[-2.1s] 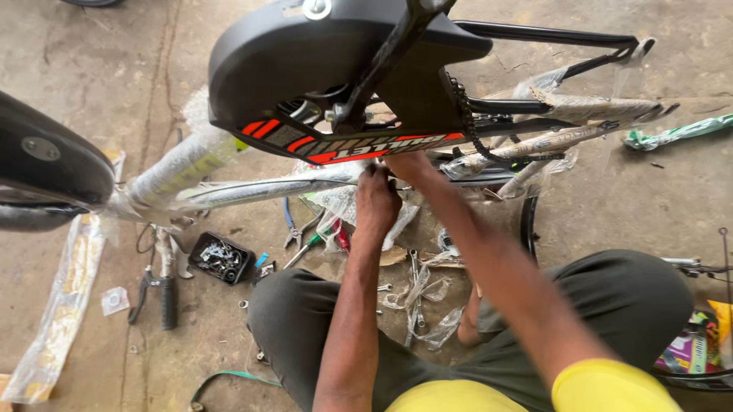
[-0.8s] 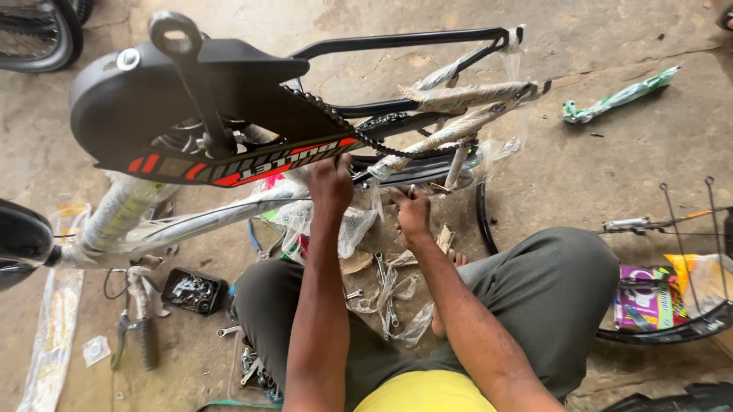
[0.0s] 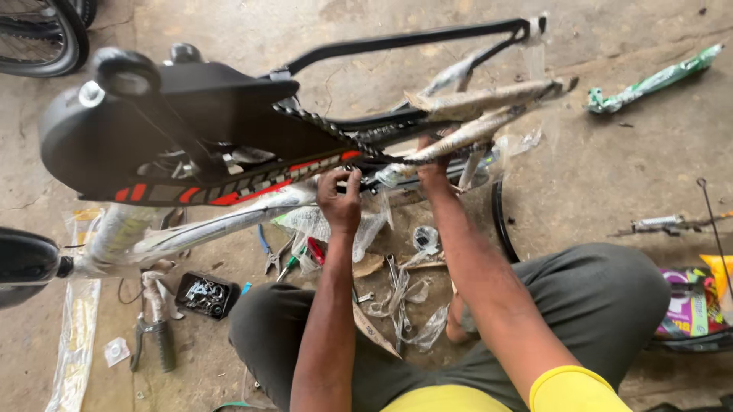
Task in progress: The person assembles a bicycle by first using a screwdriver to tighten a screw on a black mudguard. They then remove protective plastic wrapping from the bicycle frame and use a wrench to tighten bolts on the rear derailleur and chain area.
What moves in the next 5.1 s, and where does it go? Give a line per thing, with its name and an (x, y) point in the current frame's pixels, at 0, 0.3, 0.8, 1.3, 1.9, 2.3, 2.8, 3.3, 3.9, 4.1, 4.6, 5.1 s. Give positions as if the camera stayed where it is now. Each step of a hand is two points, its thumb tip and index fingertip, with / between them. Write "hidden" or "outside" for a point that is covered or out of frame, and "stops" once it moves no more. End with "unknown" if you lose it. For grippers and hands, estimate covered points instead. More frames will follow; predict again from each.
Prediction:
small silver wrench: hidden hidden hidden (362, 234) (351, 215) (344, 203) (335, 189) (346, 179) (338, 181) (335, 181) stops
crumpled clear plastic wrap: (410, 309) (410, 309) (408, 315) (392, 317) (401, 319) stops
left hand: (358, 172)/(353, 178) (359, 172)/(354, 179) (347, 178)/(348, 172) (357, 224)/(362, 222) (368, 228)/(376, 211) (329, 202)/(330, 194) (336, 197)/(337, 185) (342, 196)/(343, 182) (352, 191)/(344, 188) (355, 184)/(350, 190) (322, 206)/(329, 184) (333, 198)/(331, 186)
right hand: (422, 121)/(429, 129) (405, 195)/(407, 199) (392, 286)/(388, 277) (384, 248)/(376, 241) (378, 228)/(378, 229) (371, 192)/(370, 184) (362, 183)/(371, 183) (364, 181)/(372, 184) (367, 178)/(375, 183) (366, 177)/(374, 179) (365, 182)/(370, 181) (365, 187)/(368, 184)

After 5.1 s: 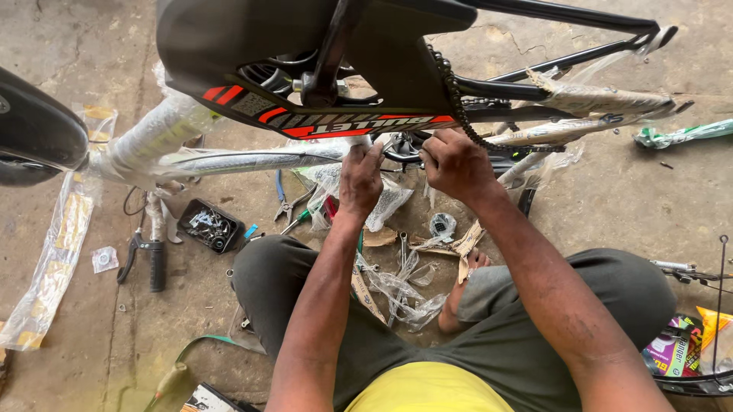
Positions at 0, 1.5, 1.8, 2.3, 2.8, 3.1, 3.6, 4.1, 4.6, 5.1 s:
left hand: (380, 157)/(381, 145) (379, 150)/(381, 136) (383, 150)/(383, 136) (378, 175)/(377, 147) (392, 175)/(387, 153) (391, 160)/(387, 161) (370, 153)/(376, 144) (364, 146)/(348, 150) stops

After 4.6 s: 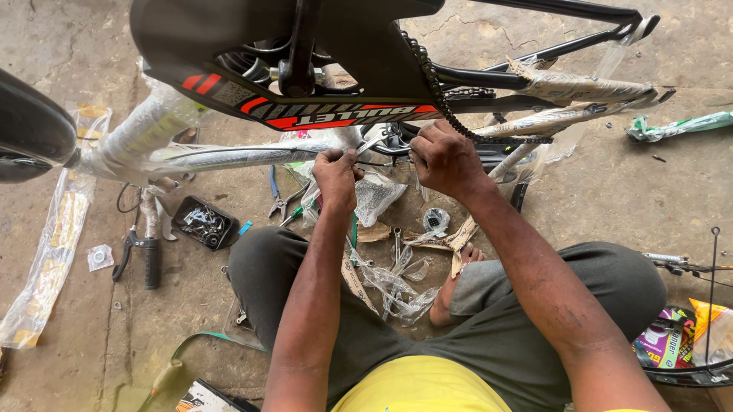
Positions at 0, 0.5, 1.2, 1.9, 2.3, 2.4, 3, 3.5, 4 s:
small silver wrench: (369, 142) (371, 140) (381, 141) (369, 139) (373, 137) (372, 135) (373, 134) (387, 138) (380, 142)
left hand: (352, 149)/(344, 151) (355, 144)/(340, 151) (372, 159)/(367, 163) (358, 152)/(362, 158) (359, 147)/(362, 158) (360, 145)/(361, 156) (359, 140)/(357, 151) (386, 158)/(391, 172) (364, 151)/(372, 159)

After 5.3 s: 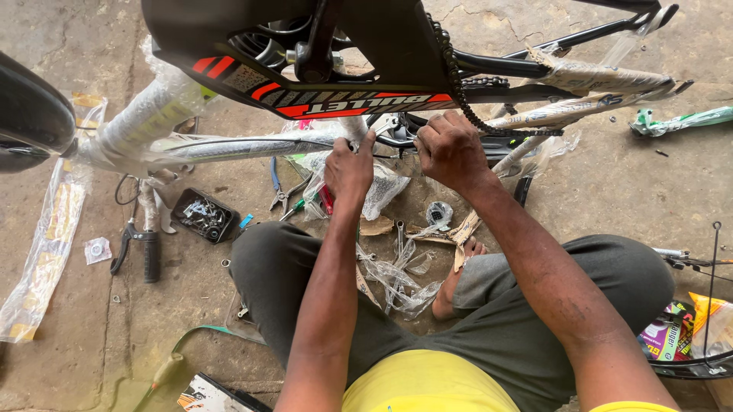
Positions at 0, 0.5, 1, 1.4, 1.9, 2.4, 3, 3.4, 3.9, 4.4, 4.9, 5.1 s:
small silver wrench: (378, 127) (393, 140) (383, 128) (395, 136) (385, 138) (382, 133) (376, 127) (380, 127) (399, 132) (405, 162) (409, 169) (408, 170)
left hand: (372, 136)/(358, 154) (395, 153)/(402, 161) (372, 133)/(373, 143) (393, 155)/(402, 169) (368, 141)/(377, 158) (368, 136)/(371, 147) (367, 130)/(348, 141) (371, 134)/(365, 140) (400, 151)/(404, 167) (393, 178)/(388, 194) (402, 183)/(394, 190) (383, 187)/(380, 185)
right hand: (420, 140)/(425, 140) (423, 134)/(427, 140) (420, 137)/(425, 138) (420, 137)/(426, 141) (421, 136)/(427, 139) (419, 140)/(425, 140) (419, 138)/(425, 139) (418, 136)/(425, 139) (421, 131)/(429, 139) (402, 179)/(399, 191) (409, 177)/(396, 175) (409, 173)/(393, 174)

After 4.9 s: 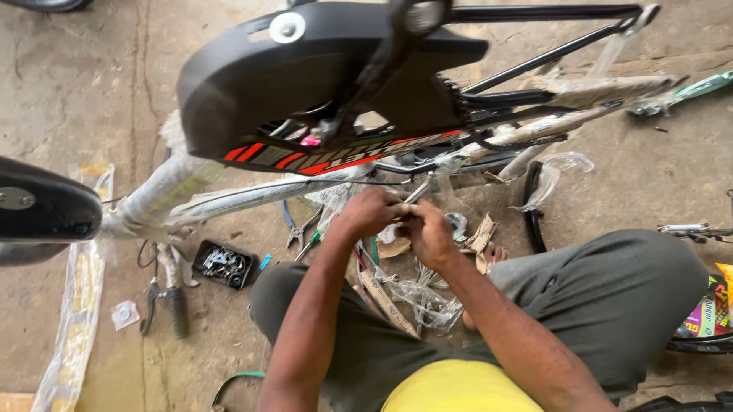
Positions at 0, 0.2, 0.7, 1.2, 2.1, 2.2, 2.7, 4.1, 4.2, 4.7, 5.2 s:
small silver wrench: (415, 195) (414, 196) (377, 194) (364, 183) (395, 180) (381, 190) (363, 179) (387, 181) (380, 185) (370, 176) (359, 176)
left hand: (409, 210)/(403, 217) (391, 215)/(387, 212) unknown
right hand: (416, 203)/(402, 202) (414, 199)/(399, 201) (369, 205)/(364, 211) (368, 179)/(363, 182) (390, 191)/(385, 196) (375, 199)/(371, 204) (372, 169)/(363, 169) (384, 193)/(382, 197) (374, 194)/(370, 197) (368, 175)/(362, 178) (367, 165)/(362, 168)

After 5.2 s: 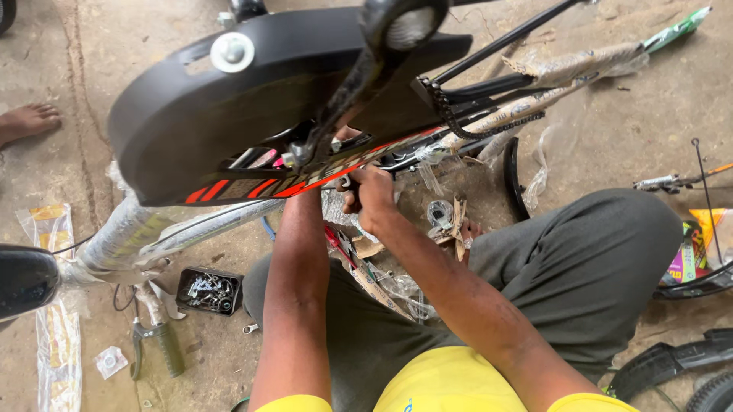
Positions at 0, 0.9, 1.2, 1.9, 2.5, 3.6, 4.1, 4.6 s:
small silver wrench: (348, 181) (352, 184) (373, 179) (369, 182) (357, 182) (357, 180) (380, 180) (355, 170)
right hand: (354, 169)/(350, 172) (357, 175)/(350, 181) (371, 188)/(367, 192) (359, 192)/(354, 194) (351, 183)/(344, 191) (351, 183)/(344, 187) (383, 200)/(379, 208) (348, 175)/(339, 179)

